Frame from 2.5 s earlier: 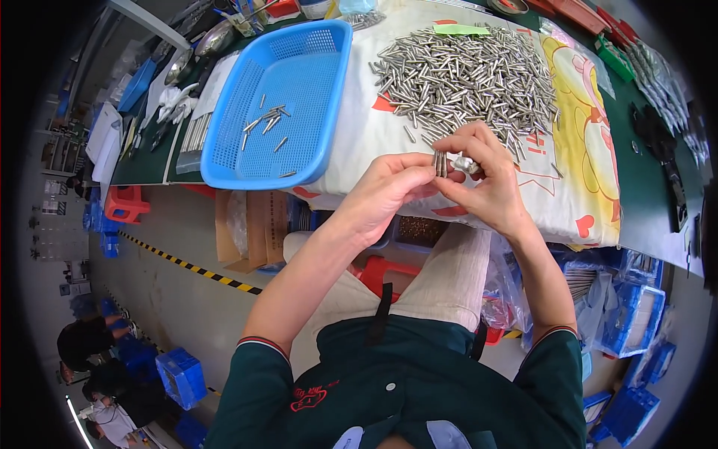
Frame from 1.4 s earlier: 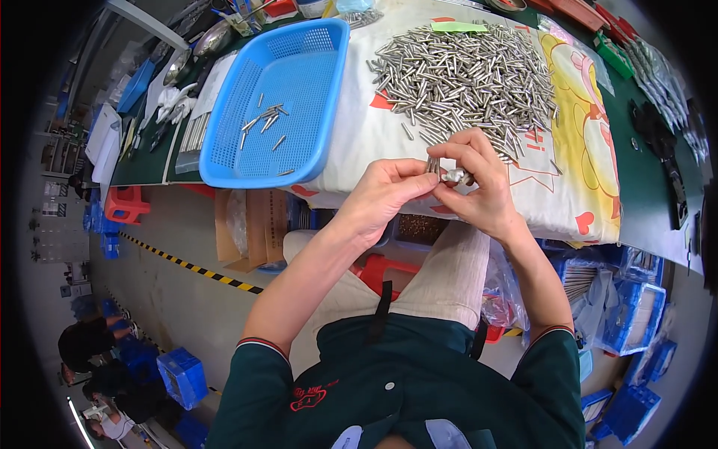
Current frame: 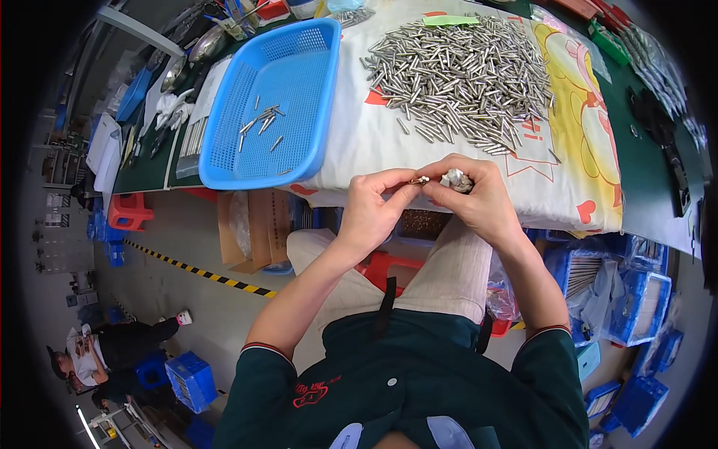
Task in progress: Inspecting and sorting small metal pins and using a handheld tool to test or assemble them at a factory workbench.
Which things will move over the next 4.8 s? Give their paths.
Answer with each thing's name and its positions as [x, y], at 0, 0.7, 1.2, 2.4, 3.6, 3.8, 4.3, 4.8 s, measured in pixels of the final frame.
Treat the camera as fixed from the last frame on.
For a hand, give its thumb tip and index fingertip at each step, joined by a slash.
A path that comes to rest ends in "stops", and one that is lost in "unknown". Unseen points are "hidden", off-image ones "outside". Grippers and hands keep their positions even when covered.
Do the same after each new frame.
metal blade tool with white wrapped handle: [454, 181] [434, 248] [426, 254] [426, 251] [485, 137] [497, 141] [481, 162] [476, 164]
small bunch of metal pins: [421, 181] [418, 223] [418, 221] [425, 205] [402, 138] [401, 143] [433, 174] [431, 175]
left hand: [414, 187]/[418, 177] [408, 224]/[425, 210] [408, 227]/[422, 218] [422, 211]/[425, 205] [390, 136]/[398, 128] [392, 147]/[393, 141] [422, 179]/[421, 175] [420, 177]/[420, 174]
right hand: [427, 188]/[421, 179] [419, 208]/[420, 221] [413, 211]/[411, 220] [413, 205]/[413, 216] [474, 137]/[475, 128] [474, 130]/[481, 140] [515, 128]/[492, 164] [507, 124]/[486, 162]

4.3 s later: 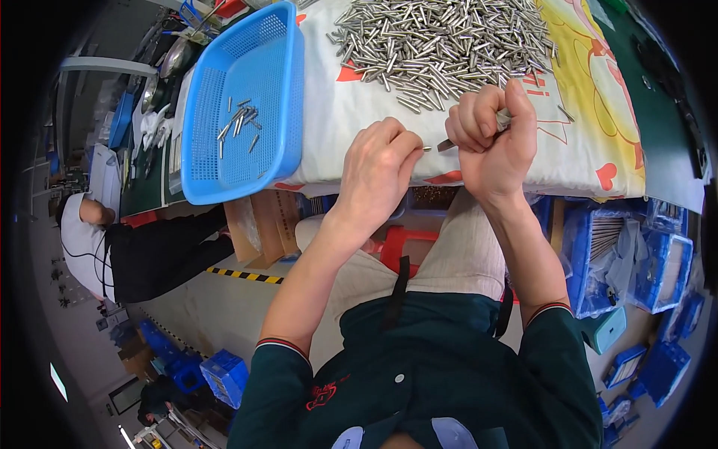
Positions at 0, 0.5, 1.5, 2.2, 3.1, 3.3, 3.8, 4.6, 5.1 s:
metal blade tool with white wrapped handle: [476, 131] [468, 134] [463, 132] [490, 129] [558, 82] [546, 95] [567, 92] stops
small bunch of metal pins: hidden hidden hidden hidden [391, 109] [382, 114] [388, 119] [386, 73] [403, 19]
left hand: [414, 156]/[412, 152] [412, 154]/[411, 150] [413, 154]/[411, 151] [411, 154]/[412, 149] [381, 120]/[386, 113] [378, 122]/[391, 111] [381, 126]/[394, 117] [378, 79]/[389, 71] [391, 23]/[396, 16]
right hand: [512, 84]/[490, 132] [503, 81]/[483, 129] [491, 78]/[477, 128] [515, 83]/[502, 132] [549, 75]/[555, 82] [532, 91]/[534, 88] [500, 115]/[503, 110] [476, 104]/[483, 102] [409, 25]/[415, 21]

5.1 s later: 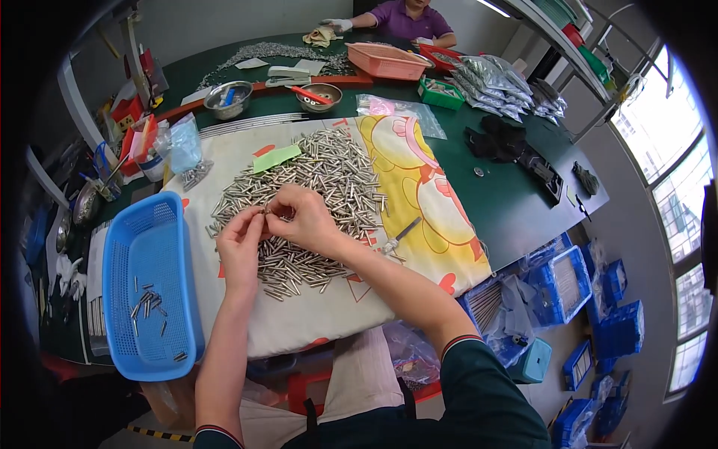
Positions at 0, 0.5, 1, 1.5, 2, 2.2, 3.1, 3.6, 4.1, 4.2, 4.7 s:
small bunch of metal pins: [265, 211] [277, 209] [277, 210] [275, 210] [273, 212] [276, 212] [273, 212] [277, 214] stops
left hand: [256, 215]/[260, 206] [268, 214]/[274, 208] [272, 217]/[278, 209] [272, 217]/[277, 210] [272, 218]/[279, 215] [275, 220]/[282, 212] [274, 219]/[283, 216] [278, 224]/[282, 216] [278, 225]/[284, 217] [278, 225]/[284, 218] [275, 222]/[289, 223]

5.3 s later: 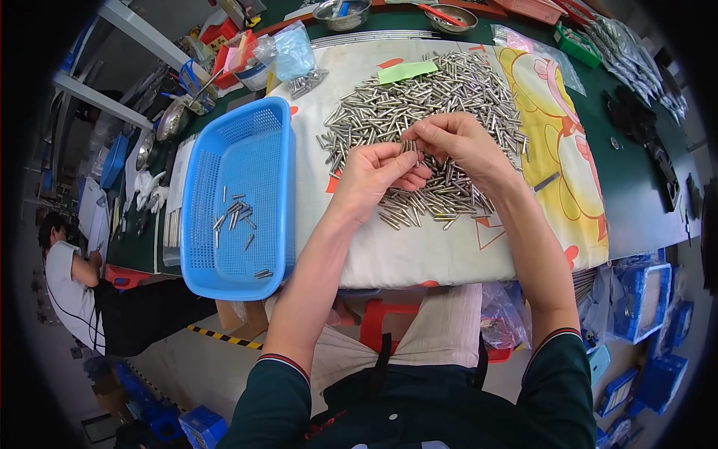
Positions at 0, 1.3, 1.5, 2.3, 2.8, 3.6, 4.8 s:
small bunch of metal pins: [409, 147] [420, 162] [418, 165] [379, 131] [387, 136] stops
left hand: [411, 155]/[418, 163] [421, 174]/[430, 145] [418, 177]/[430, 153] [380, 135]/[386, 126] [387, 140]/[396, 132] [390, 143]/[399, 136] [388, 142]/[404, 156]
right hand: [413, 128]/[404, 141] [409, 144]/[409, 147] [402, 148]/[398, 150] [406, 136]/[398, 139] [405, 139]/[399, 137] [406, 144]/[401, 137] [403, 147]/[402, 141]

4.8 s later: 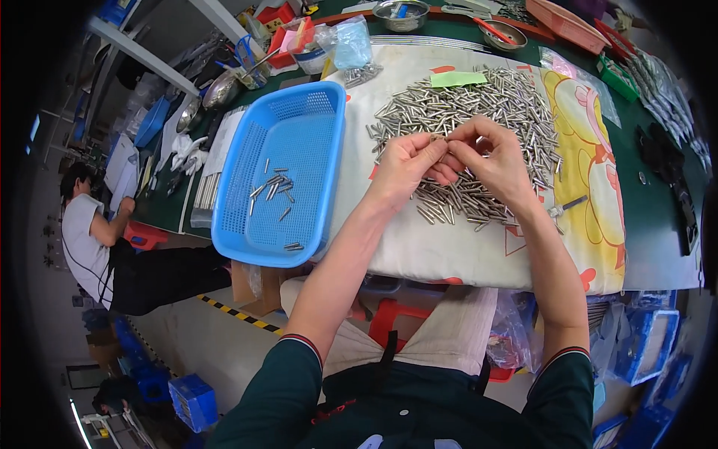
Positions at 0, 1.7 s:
small bunch of metal pins: [441, 138] [410, 232]
left hand: [440, 140]/[452, 156] [400, 236]/[398, 233]
right hand: [453, 147]/[452, 142] [558, 217]/[554, 208]

